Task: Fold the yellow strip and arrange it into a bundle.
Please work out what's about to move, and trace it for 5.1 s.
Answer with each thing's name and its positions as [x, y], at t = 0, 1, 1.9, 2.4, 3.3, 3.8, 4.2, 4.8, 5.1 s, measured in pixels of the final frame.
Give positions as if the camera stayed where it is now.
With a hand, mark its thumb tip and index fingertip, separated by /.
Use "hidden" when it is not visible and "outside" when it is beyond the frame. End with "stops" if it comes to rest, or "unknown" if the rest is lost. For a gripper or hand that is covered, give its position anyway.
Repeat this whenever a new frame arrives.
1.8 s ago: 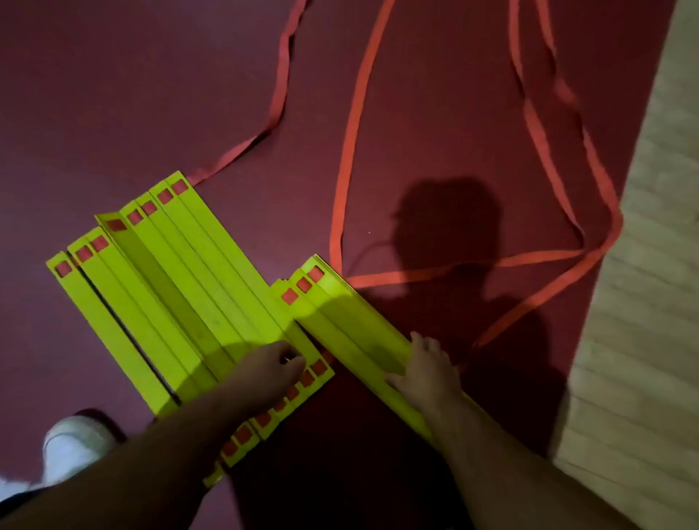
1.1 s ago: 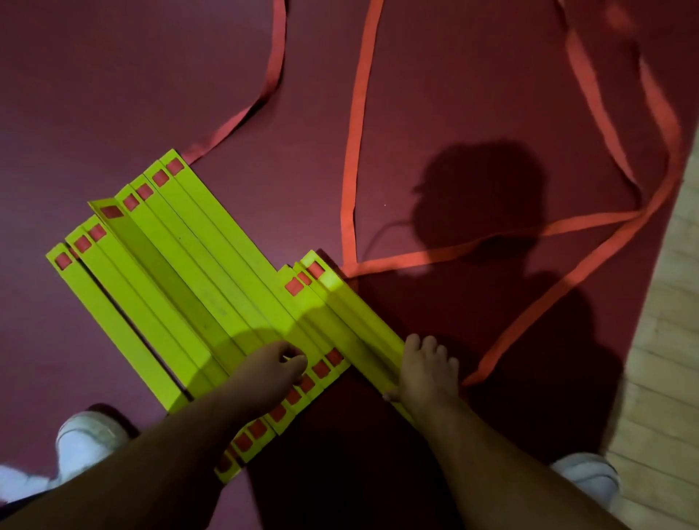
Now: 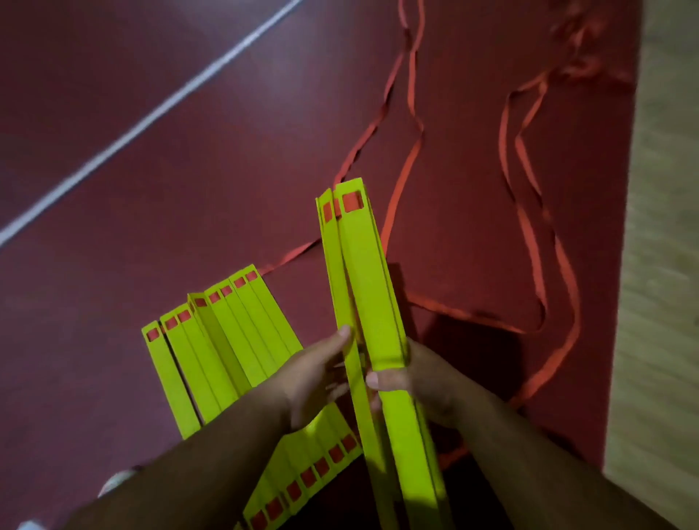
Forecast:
bundle of yellow strips: [382, 361] [324, 327] [304, 300] [316, 305] [290, 299] [291, 297] [275, 303] [242, 311] [257, 295]
left hand: [350, 332]/[367, 346] [274, 283]/[312, 286] [270, 265]/[291, 286] [236, 249]/[266, 260] [270, 277]/[296, 272] [261, 254]/[305, 274] [261, 260]/[304, 272] [233, 228]/[272, 263] [213, 217]/[251, 222]
right hand: [367, 384]/[357, 360] [351, 386]/[348, 331] [321, 346]/[330, 301] [348, 342]/[346, 305] [334, 329]/[312, 306] [314, 318]/[310, 311] [243, 368]/[267, 302] [270, 446]/[310, 302] [292, 421]/[304, 362]

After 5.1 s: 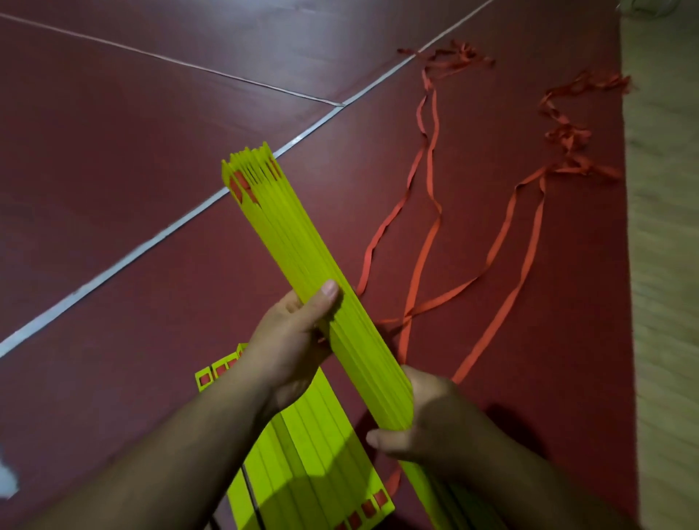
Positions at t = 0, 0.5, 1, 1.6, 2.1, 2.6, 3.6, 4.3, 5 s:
bundle of yellow strips: [349, 339] [351, 346] [349, 354] [350, 362] [355, 338] [363, 329] [364, 336] [370, 346] [431, 355]
left hand: [338, 288]/[348, 290] [353, 293]/[354, 300] [326, 271]/[345, 281] [330, 278]/[341, 278] [334, 268]/[359, 267] [352, 269]/[353, 279] [324, 276]/[328, 279] [319, 291]/[337, 290] [396, 216]/[328, 211]
right hand: [368, 435]/[374, 392] [363, 432]/[373, 404] [362, 438]/[376, 395] [358, 449]/[365, 399] unknown

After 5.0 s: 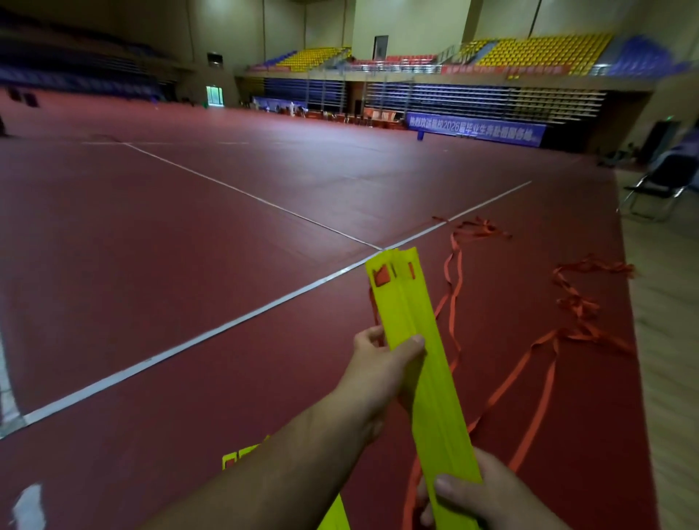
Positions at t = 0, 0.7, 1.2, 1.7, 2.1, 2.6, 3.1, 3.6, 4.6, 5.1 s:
bundle of yellow strips: [435, 410] [465, 429] [452, 407] [486, 405] [459, 399] [446, 420] [400, 425] [397, 427] [394, 422] [391, 424]
long red strap: [505, 385] [505, 385] [379, 258] [371, 329] [472, 385] stops
left hand: [423, 339]/[389, 331] [401, 296]/[376, 266] [386, 253]/[377, 268] [406, 341]/[383, 322] [474, 346]/[457, 345] [407, 346]/[426, 361] [366, 356]/[381, 361] [384, 359]/[392, 374] [368, 356]/[382, 365] [370, 355]/[390, 369]
right hand: [432, 518]/[418, 484] outside/[431, 482] [451, 514]/[431, 456] [457, 450]/[480, 438] [423, 472]/[458, 446] [438, 483]/[428, 454] [412, 488]/[414, 466] [411, 474]/[388, 450] [402, 457]/[417, 436] [392, 476]/[400, 446]

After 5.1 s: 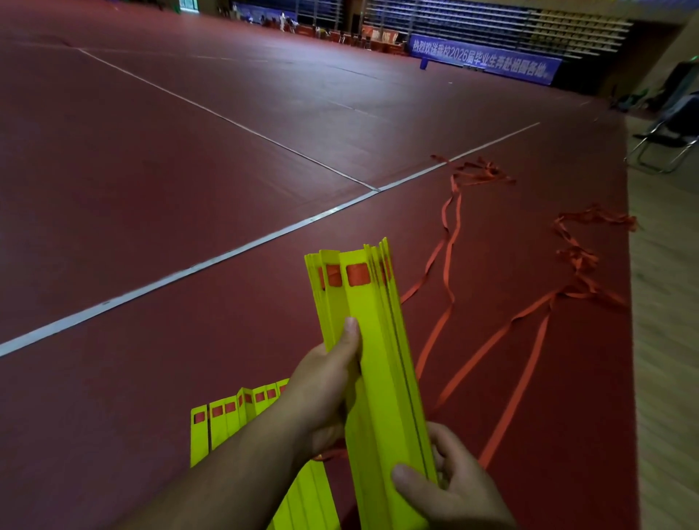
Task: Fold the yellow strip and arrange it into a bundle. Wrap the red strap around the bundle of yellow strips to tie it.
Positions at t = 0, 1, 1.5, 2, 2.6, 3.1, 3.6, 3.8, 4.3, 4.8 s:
bundle of yellow strips: [384, 415] [381, 420] [387, 427] [390, 416] [430, 421] [597, 498] outside [691, 528] [613, 524] [471, 523]
long red strap: [475, 358] [475, 358] [475, 358] [475, 358] [360, 310] outside outside outside [384, 469] [404, 441]
left hand: [360, 321]/[387, 339] [383, 325]/[383, 348] [403, 362]/[407, 360] [423, 356]/[402, 349] [394, 318]/[398, 349] outside outside outside [410, 523]/[415, 514] [406, 456]/[396, 440]
right hand: [385, 498]/[394, 437] [379, 484]/[379, 430] outside/[373, 403] [354, 474]/[362, 391] [417, 514]/[416, 478] [550, 493]/[548, 464] [648, 503]/[658, 498] [638, 502]/[656, 506] [567, 465]/[574, 471] outside/[441, 498]

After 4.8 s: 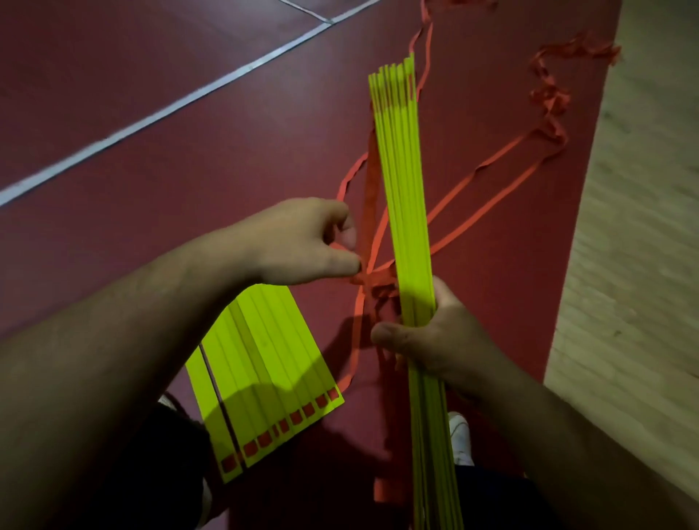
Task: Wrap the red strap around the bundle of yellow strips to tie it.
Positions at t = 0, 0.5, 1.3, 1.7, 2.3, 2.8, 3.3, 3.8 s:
bundle of yellow strips: [417, 301] [411, 273] [459, 260] [468, 252] [457, 257] [444, 276] [412, 288] [436, 286]
long red strap: [364, 268] [340, 218] [334, 192] [390, 265] [381, 281] [366, 270] [358, 257] [348, 248]
left hand: [358, 262]/[347, 248] [369, 235]/[343, 215] [331, 186]/[347, 211] [397, 261]/[403, 255] [394, 288]/[366, 288] [371, 279]/[363, 268] [382, 274]/[380, 272] [365, 236]/[353, 250]
right hand: [371, 337]/[392, 291] [387, 335]/[387, 306] [437, 310]/[432, 272] [437, 301]/[433, 278] [437, 314]/[423, 278] [415, 315]/[410, 288] [406, 352]/[386, 335] [423, 299]/[398, 265]

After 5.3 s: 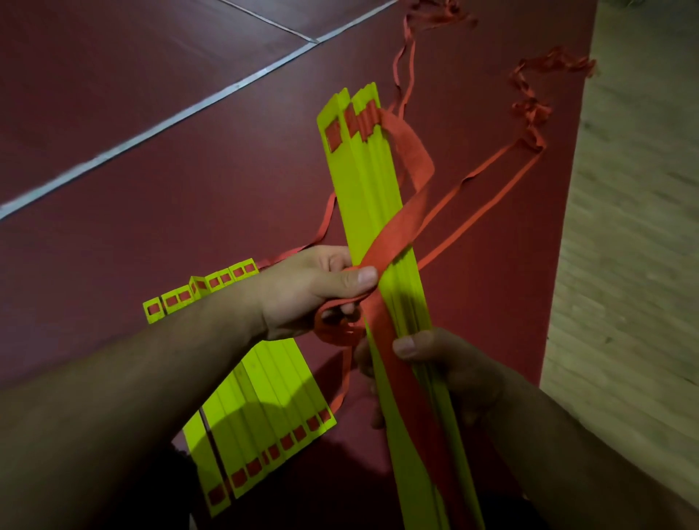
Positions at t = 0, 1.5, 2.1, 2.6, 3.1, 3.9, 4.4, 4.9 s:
bundle of yellow strips: [399, 306] [349, 248] [373, 263] [361, 271] [349, 280] [370, 260] [364, 271] [353, 275]
long red strap: [374, 279] [330, 209] [341, 210] [356, 192] [325, 217] [336, 207] [341, 215] [339, 222]
left hand: [389, 286]/[360, 302] [327, 184]/[319, 232] [344, 229]/[321, 236] [348, 199]/[353, 226] [319, 206]/[308, 264] [331, 222]/[308, 248] [325, 199]/[334, 250] [332, 216]/[311, 260]
right hand: [399, 364]/[354, 364] [355, 360]/[384, 295] [379, 339]/[403, 314] unknown

